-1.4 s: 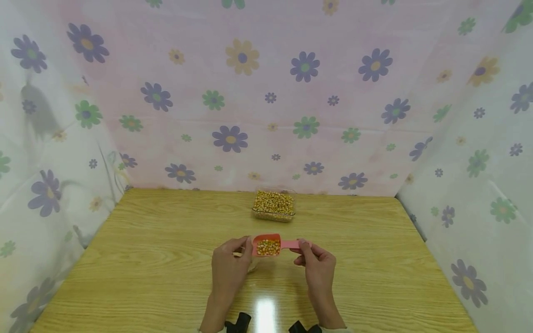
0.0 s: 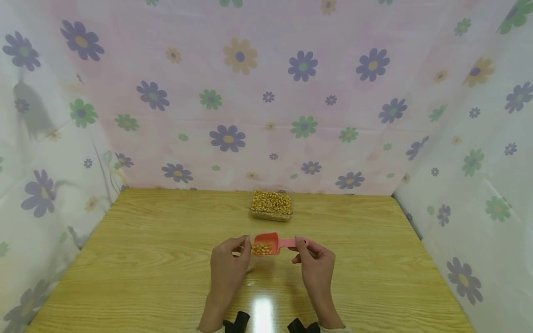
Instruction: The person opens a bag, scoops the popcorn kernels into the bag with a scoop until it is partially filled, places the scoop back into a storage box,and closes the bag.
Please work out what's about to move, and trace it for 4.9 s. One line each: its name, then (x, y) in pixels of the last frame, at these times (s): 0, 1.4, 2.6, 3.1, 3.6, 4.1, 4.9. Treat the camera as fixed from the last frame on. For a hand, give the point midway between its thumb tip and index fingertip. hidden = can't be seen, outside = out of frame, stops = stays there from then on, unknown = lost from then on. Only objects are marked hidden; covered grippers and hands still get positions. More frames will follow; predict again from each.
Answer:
pink plastic scoop: (272, 244) (271, 244) (268, 244) (273, 232) (287, 203) stops
right hand: (290, 237) (288, 239) (285, 238) (293, 224) (299, 202) stops

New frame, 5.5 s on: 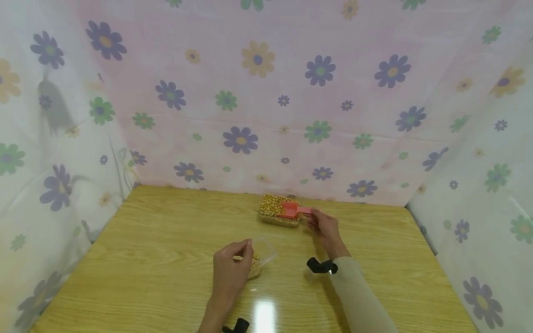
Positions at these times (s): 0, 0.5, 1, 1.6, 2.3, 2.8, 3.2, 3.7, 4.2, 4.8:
pink plastic scoop: (293, 210) (292, 208) (293, 207) (292, 205) (285, 214) (282, 227) (281, 237) (282, 246) (277, 248) (274, 249)
right hand: (305, 208) (307, 211) (310, 212) (308, 210) (305, 216) (303, 227) (304, 237) (304, 242) (300, 243) (298, 243)

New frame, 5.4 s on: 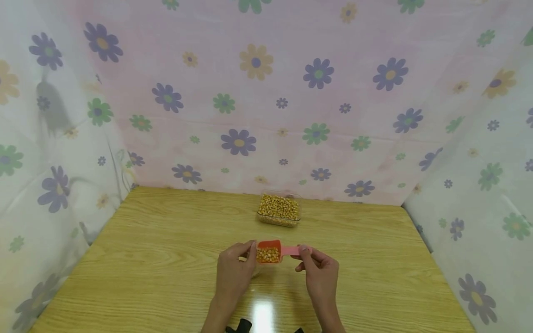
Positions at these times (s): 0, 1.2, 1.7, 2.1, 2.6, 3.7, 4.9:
pink plastic scoop: (273, 252) (277, 255) (290, 241) (297, 218) (299, 208) (294, 210) (290, 203)
clear plastic zip bag: (257, 268) (259, 266) (260, 262) stops
right hand: (295, 244) (291, 250) (310, 237) (312, 215) (302, 205) (307, 210) (309, 210)

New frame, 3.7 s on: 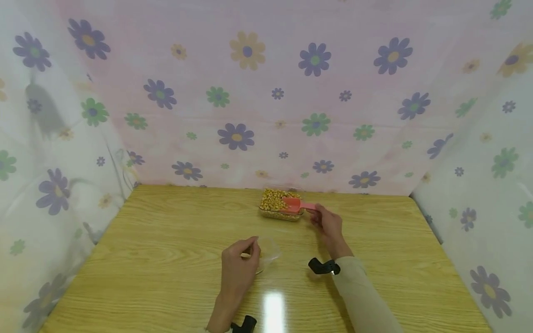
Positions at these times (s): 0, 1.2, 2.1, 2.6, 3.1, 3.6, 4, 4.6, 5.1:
pink plastic scoop: (296, 204) (292, 198) (281, 214) (276, 235) (277, 249) stops
clear plastic zip bag: (264, 256) (262, 256) (262, 256) (259, 260) (258, 266) stops
right hand: (310, 204) (311, 204) (306, 217) (300, 236) (301, 252) (304, 254) (305, 253) (302, 249) (301, 248)

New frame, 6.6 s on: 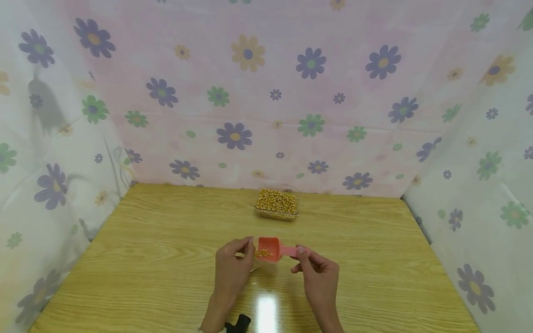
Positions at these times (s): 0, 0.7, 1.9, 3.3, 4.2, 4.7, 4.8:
pink plastic scoop: (273, 250) (269, 245) (296, 202) (286, 204) (284, 201) (281, 203) (279, 204)
clear plastic zip bag: (256, 263) (253, 257) (250, 253) stops
left hand: (250, 241) (245, 234) (240, 231) stops
right hand: (291, 247) (281, 239) (304, 201) (302, 204) (303, 204) (299, 206) (298, 207)

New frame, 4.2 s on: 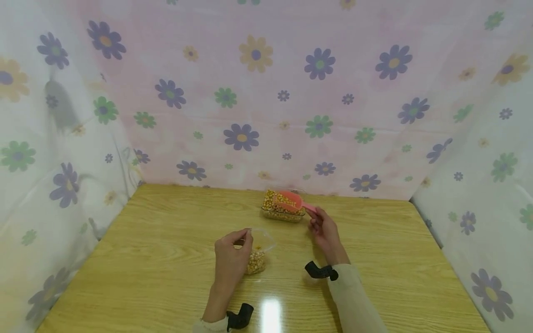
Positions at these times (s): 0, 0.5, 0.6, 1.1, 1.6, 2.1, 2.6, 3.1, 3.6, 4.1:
pink plastic scoop: (291, 203) (288, 204) (286, 205) (282, 209) (281, 222) (282, 236) (284, 240) (282, 239) stops
right hand: (310, 206) (306, 207) (305, 209) (302, 213) (304, 225) (307, 238) (308, 237) (306, 234) stops

